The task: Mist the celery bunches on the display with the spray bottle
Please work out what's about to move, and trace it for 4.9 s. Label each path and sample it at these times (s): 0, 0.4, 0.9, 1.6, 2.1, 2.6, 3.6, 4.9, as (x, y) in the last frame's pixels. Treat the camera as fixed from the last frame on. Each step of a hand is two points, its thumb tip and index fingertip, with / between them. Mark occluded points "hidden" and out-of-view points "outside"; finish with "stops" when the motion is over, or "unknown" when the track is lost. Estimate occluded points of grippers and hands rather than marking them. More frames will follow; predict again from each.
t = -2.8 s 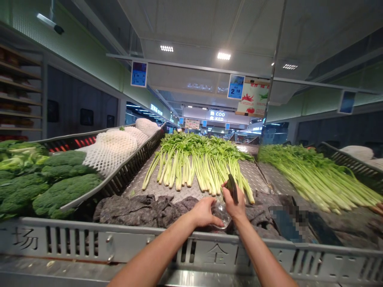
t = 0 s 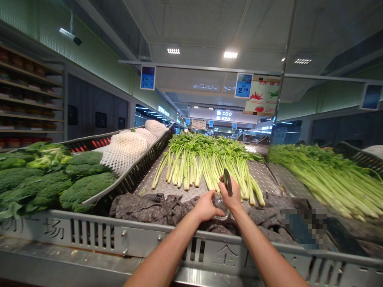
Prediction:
clear spray bottle with black trigger head: (223, 198) (221, 199) (222, 199) (212, 192) (201, 196) (195, 197) (220, 189) (251, 194)
left hand: (225, 217)/(218, 197) (226, 219)/(218, 200) (225, 219)/(217, 199) (213, 212)/(207, 189) (202, 215)/(198, 193) (200, 215)/(192, 196) (221, 207)/(215, 185) (252, 215)/(244, 190)
right hand: (222, 182)/(221, 180) (220, 184)/(218, 182) (220, 184)/(219, 181) (210, 178)/(210, 174) (201, 180)/(200, 178) (192, 179)/(190, 178) (219, 172)/(218, 170) (252, 178)/(250, 176)

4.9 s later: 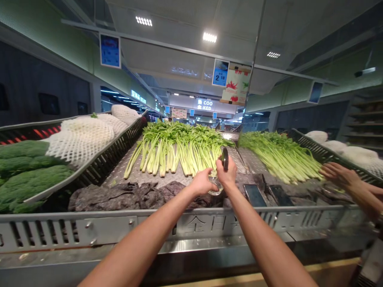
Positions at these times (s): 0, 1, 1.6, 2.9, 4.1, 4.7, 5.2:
clear spray bottle with black trigger head: (219, 174) (217, 178) (202, 178) (186, 174) (162, 176) (158, 173) (172, 169)
left hand: (219, 191)/(214, 171) (217, 195)/(214, 174) (202, 194)/(198, 173) (187, 190)/(182, 170) (163, 192)/(158, 175) (160, 190)/(155, 173) (173, 186)/(168, 166)
right hand: (219, 160)/(219, 159) (217, 164)/(218, 161) (202, 163)/(202, 161) (185, 159)/(185, 157) (157, 160)/(156, 158) (153, 157)/(154, 155) (169, 153)/(169, 152)

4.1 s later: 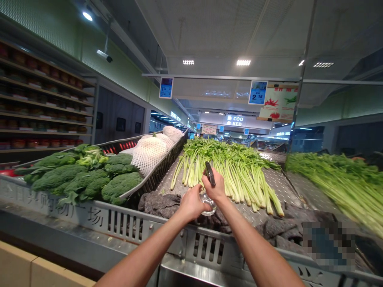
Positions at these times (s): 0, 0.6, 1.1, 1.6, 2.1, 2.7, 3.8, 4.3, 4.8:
clear spray bottle with black trigger head: (208, 192) (206, 189) (218, 186) (233, 189) (245, 191) (256, 192) (261, 201) (254, 198) (257, 201)
left hand: (210, 209)/(204, 191) (207, 206)/(202, 188) (219, 205)/(213, 183) (233, 206)/(228, 184) (247, 209)/(240, 187) (258, 213)/(252, 191) (261, 218)/(252, 192) (253, 213)/(244, 194) (255, 215)/(246, 194)
right hand: (205, 176)/(204, 174) (203, 174)/(203, 171) (216, 171)/(216, 170) (232, 172)/(231, 171) (244, 175)/(243, 174) (255, 178)/(255, 177) (261, 183)/(262, 182) (254, 183)/(256, 181) (258, 185)/(259, 183)

